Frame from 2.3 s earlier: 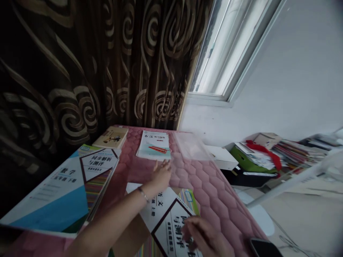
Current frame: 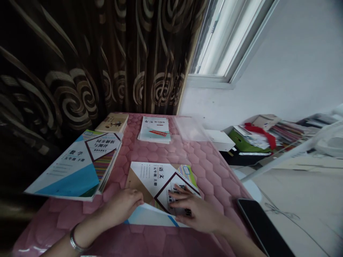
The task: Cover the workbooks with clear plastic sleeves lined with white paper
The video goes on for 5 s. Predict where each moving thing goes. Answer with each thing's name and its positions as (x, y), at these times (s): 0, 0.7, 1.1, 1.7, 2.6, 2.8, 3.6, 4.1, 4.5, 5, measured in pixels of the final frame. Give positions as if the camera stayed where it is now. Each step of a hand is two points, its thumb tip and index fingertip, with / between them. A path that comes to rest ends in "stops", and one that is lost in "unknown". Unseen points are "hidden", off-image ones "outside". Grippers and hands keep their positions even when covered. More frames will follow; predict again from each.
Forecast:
Chinese language workbook with brown and white cover: (161, 193) (160, 184) (159, 182) (162, 180) (155, 178) (153, 175) (153, 174) (155, 173) (155, 174) (159, 173)
clear plastic book sleeve: (151, 152) (151, 152) (151, 152) (155, 132) (145, 130) (144, 131) (147, 126) (152, 126) (150, 130) (158, 135)
left hand: (141, 199)/(142, 207) (134, 155)/(135, 155) (135, 154)/(131, 150) (138, 144)/(138, 147) (135, 146)/(136, 148) (135, 146)/(135, 148) (140, 145)/(141, 141) (142, 146)/(143, 142) (140, 147)/(140, 144) (138, 146)/(135, 141)
right hand: (176, 220)/(170, 212) (155, 155)/(154, 149) (144, 167)/(144, 160) (150, 163)/(149, 157) (149, 156)/(154, 153) (150, 149)/(154, 152) (152, 148)/(154, 151) (151, 147)/(153, 151) (150, 148)/(153, 148) (184, 151)/(186, 153)

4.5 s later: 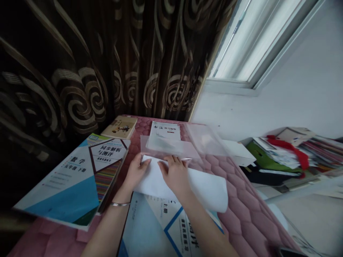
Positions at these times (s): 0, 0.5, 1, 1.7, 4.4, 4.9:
clear plastic book sleeve: (170, 151) (175, 153) (181, 153) (180, 151) (183, 145) (180, 145)
left hand: (149, 159)/(149, 155) (146, 157)/(143, 150) (148, 159)/(145, 151) (145, 157)/(142, 149) stops
right hand: (161, 161)/(164, 161) (202, 168)/(203, 169) (211, 166)/(217, 168) (211, 170)/(211, 163) unknown

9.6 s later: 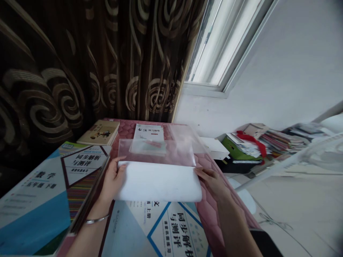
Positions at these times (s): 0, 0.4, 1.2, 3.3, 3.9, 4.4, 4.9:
right hand: (194, 169)/(195, 173) (194, 168)/(197, 170) (193, 168)/(194, 165) (192, 168)/(194, 169) (192, 168)/(195, 171) (189, 167)/(190, 170) (189, 166)/(191, 173)

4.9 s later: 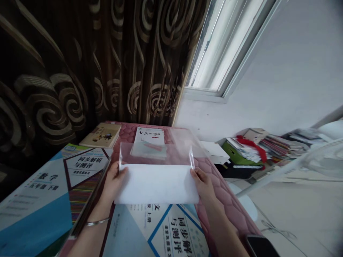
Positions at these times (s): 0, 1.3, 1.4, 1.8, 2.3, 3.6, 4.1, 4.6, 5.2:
Chinese language workbook with brown and white cover: (156, 211) (157, 208) (158, 207) (158, 206) (158, 205) stops
clear plastic book sleeve: (156, 154) (159, 151) (160, 151) (160, 149) (160, 149) stops
left hand: (128, 168)/(125, 165) (127, 166)/(126, 169) (127, 167)/(126, 169) (127, 166)/(126, 172) (127, 165)/(125, 173) (127, 166)/(127, 171) (128, 165)/(128, 171) (126, 165)/(127, 171) (125, 166)/(124, 172)

